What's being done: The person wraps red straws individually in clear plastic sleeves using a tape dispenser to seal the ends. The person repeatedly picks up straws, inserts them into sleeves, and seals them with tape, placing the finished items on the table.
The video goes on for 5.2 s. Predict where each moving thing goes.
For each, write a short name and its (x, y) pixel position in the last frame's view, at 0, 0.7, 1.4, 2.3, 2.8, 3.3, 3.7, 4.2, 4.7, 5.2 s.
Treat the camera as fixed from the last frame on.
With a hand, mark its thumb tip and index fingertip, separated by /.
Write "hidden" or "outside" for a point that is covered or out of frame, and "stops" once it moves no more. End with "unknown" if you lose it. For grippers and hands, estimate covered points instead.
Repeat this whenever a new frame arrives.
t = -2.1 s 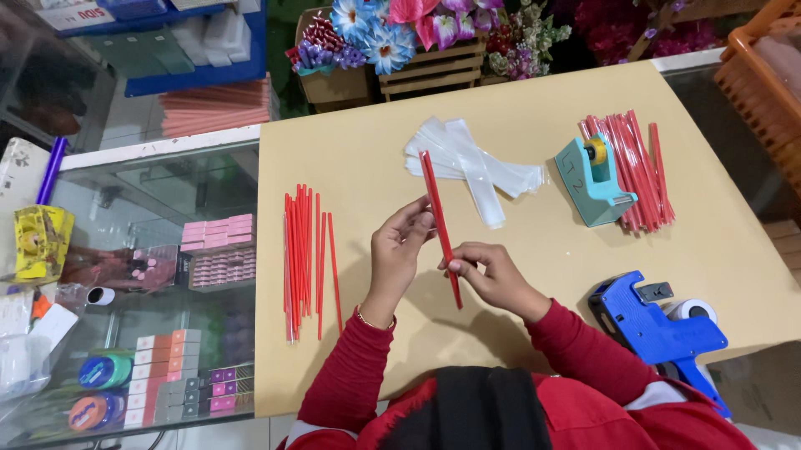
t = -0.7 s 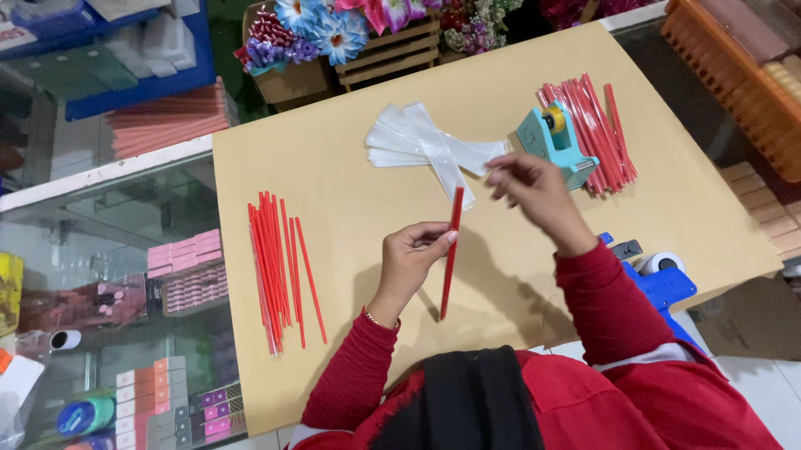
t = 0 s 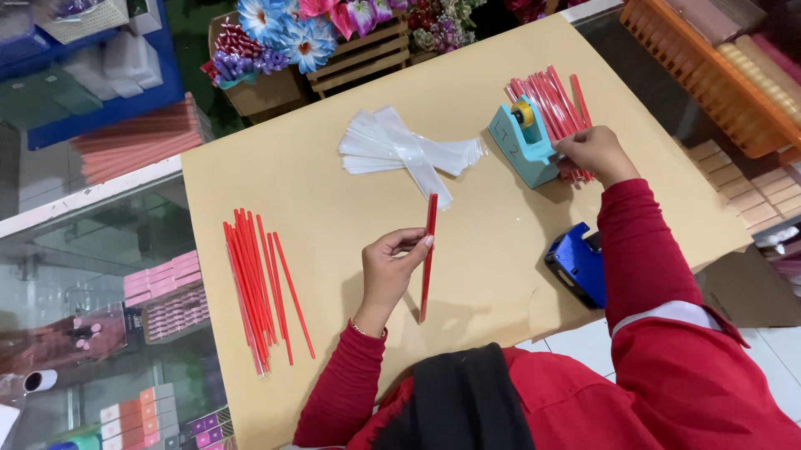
red straws in clear plastic sleeve: (428, 257) (426, 252) (413, 254) (415, 262) (426, 277) (417, 261) (415, 242) (415, 247) (411, 254) (410, 253)
left hand: (430, 240)/(426, 231) (425, 232)/(419, 225) (411, 232)/(405, 222) (412, 239)/(410, 228) (427, 248)/(424, 240) (413, 237)/(411, 229) (410, 236)/(401, 224) (410, 237)/(408, 234) (410, 234)/(410, 235) (415, 234)/(403, 218)
right hand: (557, 148)/(558, 152) (532, 199)/(538, 202) (416, 199)/(417, 199) (399, 232)/(407, 191) (413, 197)/(412, 197) (415, 226)/(405, 202) (420, 224)/(429, 208) (416, 234)/(424, 223) stops

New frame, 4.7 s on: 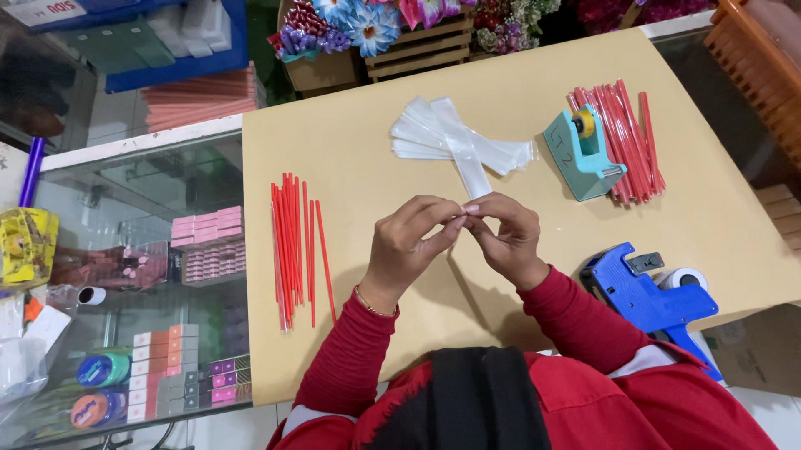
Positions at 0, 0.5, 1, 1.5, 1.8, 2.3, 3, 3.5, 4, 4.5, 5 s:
left hand: (460, 215)/(460, 214) (463, 216)/(454, 200) (458, 211)/(452, 202) (463, 219)/(458, 204) (461, 219)/(456, 207) (460, 215)/(458, 211) (441, 204)/(444, 201) (443, 201)/(444, 199) (443, 201)/(443, 198) (444, 205)/(448, 201) (450, 208)/(454, 202)
right hand: (461, 218)/(469, 210) (463, 218)/(470, 211) (463, 207)/(466, 198) (469, 211)/(469, 205) (461, 216)/(464, 207) (470, 199)/(461, 211) (626, 172)/(633, 173) (612, 164)/(612, 162) (616, 165)/(612, 170) (588, 194)/(587, 197) (470, 194)/(466, 157)

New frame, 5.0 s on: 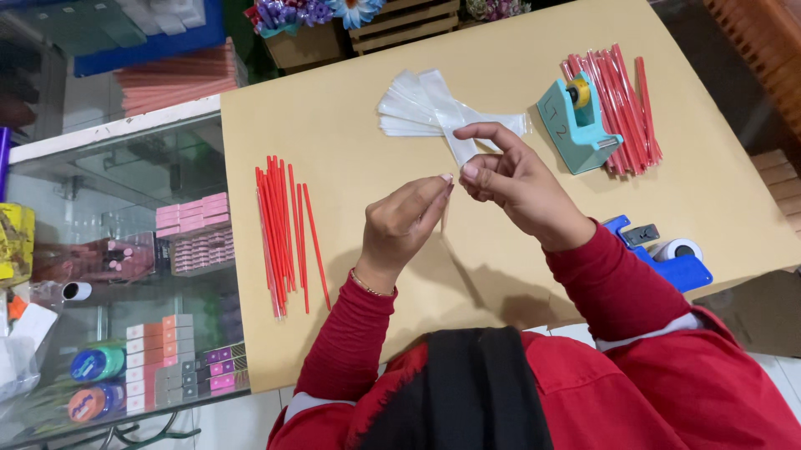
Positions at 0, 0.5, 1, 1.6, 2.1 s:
left hand: (446, 188)/(450, 183) (448, 191)/(454, 186) (449, 189)/(452, 186) (449, 188)/(461, 170) (441, 192)/(450, 170)
right hand: (466, 173)/(460, 133) (460, 175)/(462, 154) (462, 176)/(470, 161) (461, 181)/(467, 167) (449, 187)/(465, 171)

